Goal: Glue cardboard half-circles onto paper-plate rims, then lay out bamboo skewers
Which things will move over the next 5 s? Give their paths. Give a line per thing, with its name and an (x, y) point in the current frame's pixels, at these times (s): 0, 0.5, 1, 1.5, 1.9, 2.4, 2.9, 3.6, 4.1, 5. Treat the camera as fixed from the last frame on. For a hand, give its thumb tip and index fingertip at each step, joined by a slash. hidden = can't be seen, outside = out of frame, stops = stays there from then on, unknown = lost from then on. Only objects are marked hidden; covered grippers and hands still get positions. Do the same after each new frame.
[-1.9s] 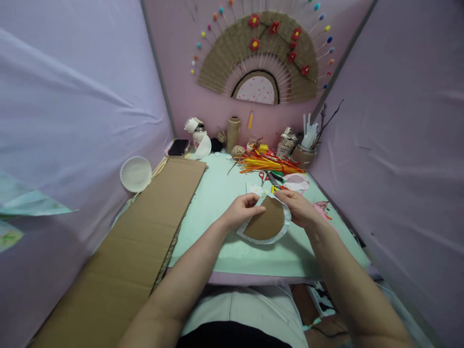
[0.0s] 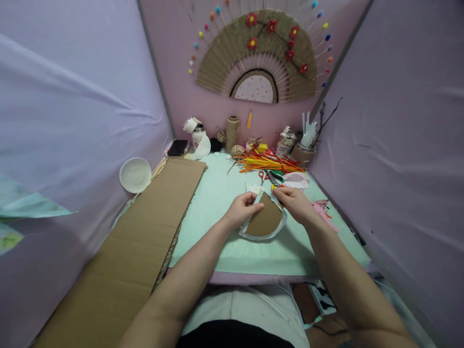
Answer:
fabric-edged cardboard half-circle: (265, 218) (266, 222) (267, 222) (265, 219) (263, 214) (261, 210) (257, 203) (262, 207) (263, 208) (267, 210)
left hand: (267, 205)/(262, 202) (270, 210)/(263, 207) (270, 211)/(263, 208) (266, 205)/(261, 203) (264, 202)/(258, 200) (260, 197)/(255, 196) (252, 191)/(247, 188) (255, 195)/(254, 199) (255, 194)/(255, 200) (258, 205)/(259, 192)
right hand: (271, 188)/(272, 201) (269, 188)/(275, 203) (269, 190)/(274, 203) (268, 189)/(271, 202) (272, 186)/(269, 201) (277, 184)/(265, 200) (268, 191)/(261, 192) (266, 203)/(264, 199) (268, 205)/(264, 198) (289, 200)/(286, 196)

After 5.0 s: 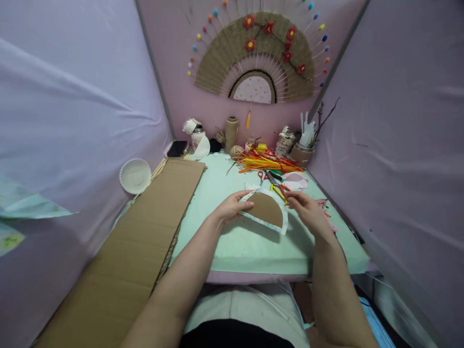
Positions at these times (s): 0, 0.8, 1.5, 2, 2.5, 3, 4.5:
pink hot glue gun: (324, 211) (332, 204) (285, 208) (280, 206) (278, 206) (278, 206) (289, 206)
right hand: (287, 199)/(285, 196) (324, 205)/(327, 211) (280, 217)/(278, 228) (276, 215)/(276, 230) (274, 213)/(274, 227) (275, 213)/(275, 228) (284, 213)/(283, 232)

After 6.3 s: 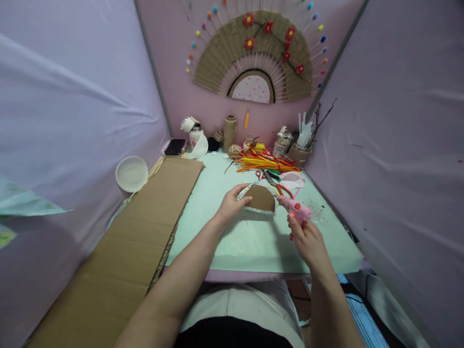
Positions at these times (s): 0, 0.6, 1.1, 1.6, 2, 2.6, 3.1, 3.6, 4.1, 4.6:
fabric-edged cardboard half-circle: (260, 199) (267, 207) (273, 228) (271, 226) (270, 221) (274, 227) (272, 229) (274, 224) (272, 222) (268, 218)
left hand: (253, 197)/(252, 185) (257, 201)/(254, 187) (262, 217)/(262, 204) (263, 216)/(261, 204) (263, 213)/(261, 202) (265, 216)/(261, 204) (265, 218)/(261, 206) (263, 212)/(258, 201) (263, 211)/(257, 201) (261, 208)/(255, 198)

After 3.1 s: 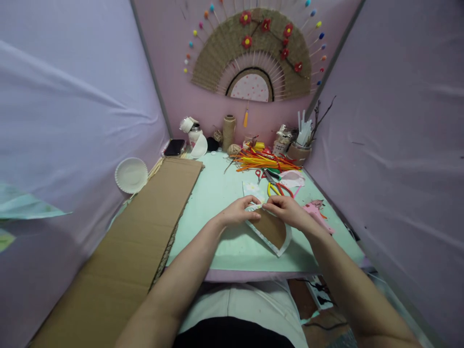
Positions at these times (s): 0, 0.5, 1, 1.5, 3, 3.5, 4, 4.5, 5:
fabric-edged cardboard half-circle: (271, 228) (273, 224) (271, 222) (267, 217) (268, 224) (267, 220) (265, 216) (263, 209) (256, 197)
left hand: (264, 218)/(259, 206) (261, 211)/(257, 200) (262, 210)/(256, 200) (260, 208)/(254, 198) (262, 214)/(262, 199) (259, 210)/(260, 197) (259, 207)/(257, 195) (251, 201)/(251, 193) (241, 199)/(244, 189)
right hand: (263, 203)/(271, 212) (274, 199)/(274, 210) (275, 202)/(279, 214) (270, 206)/(274, 210) (263, 202)/(268, 209) (269, 201)/(274, 210) (270, 201)/(271, 208) (306, 199)/(302, 201) (307, 214)/(318, 213)

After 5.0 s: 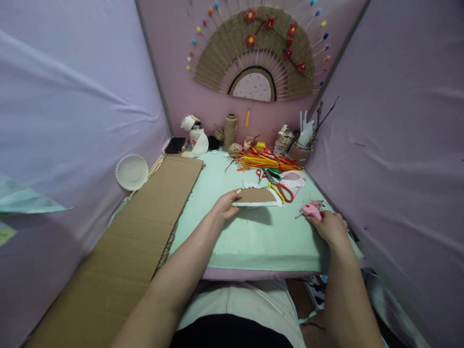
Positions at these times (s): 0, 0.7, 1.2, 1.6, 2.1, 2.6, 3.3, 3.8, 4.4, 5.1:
fabric-edged cardboard half-circle: (257, 196) (252, 197) (254, 199) (254, 200) (254, 199) (254, 200) (256, 203) (260, 197) (274, 229) (273, 233)
pink hot glue gun: (312, 211) (274, 204) (270, 201) (271, 201) (272, 201) (272, 201) (273, 202) (323, 207) (320, 218) (320, 218)
left hand: (242, 198)/(245, 188) (248, 200)/(249, 186) (251, 204)/(255, 185) (252, 205)/(256, 186) (253, 205)/(258, 188) (253, 205)/(257, 189) (254, 206)/(258, 190) (249, 201)/(252, 186) (258, 221)/(268, 210) (258, 222)/(263, 214)
right hand: (307, 214)/(318, 213) (274, 214)/(269, 219) (270, 208)/(265, 215) (270, 209)/(266, 216) (271, 208)/(267, 218) (270, 209)/(267, 218) (270, 210)/(266, 214) (320, 211)/(326, 214) (279, 198)/(277, 203) (262, 207)/(266, 212)

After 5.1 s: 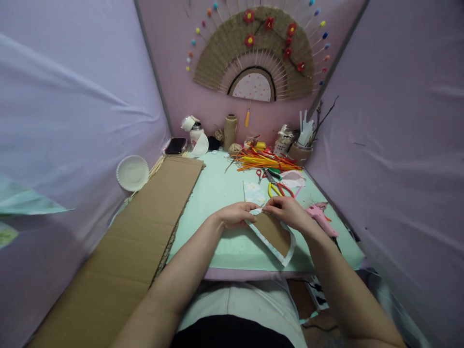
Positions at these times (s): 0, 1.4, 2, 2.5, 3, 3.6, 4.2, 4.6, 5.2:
fabric-edged cardboard half-circle: (273, 233) (270, 213) (251, 196) (249, 186) (249, 193) (247, 197) (247, 197) (251, 196) (254, 200)
pink hot glue gun: (321, 218) (321, 218) (321, 218) (321, 218) (321, 218) (321, 218) (321, 218) (321, 218) (328, 206)
left hand: (259, 222)/(264, 214) (258, 208)/(261, 197) (245, 183)/(247, 192) (231, 180)/(244, 180) (236, 182)/(245, 184) (240, 182)/(244, 189) (247, 191)/(247, 187) (247, 193)/(248, 180) (254, 197)/(248, 183)
right hand: (262, 207)/(266, 212) (272, 199)/(273, 206) (276, 189)/(269, 197) (258, 185)/(260, 193) (259, 190)/(262, 198) (256, 193)/(260, 202) (265, 192)/(264, 198) (320, 211)/(327, 209) (320, 211)/(320, 213)

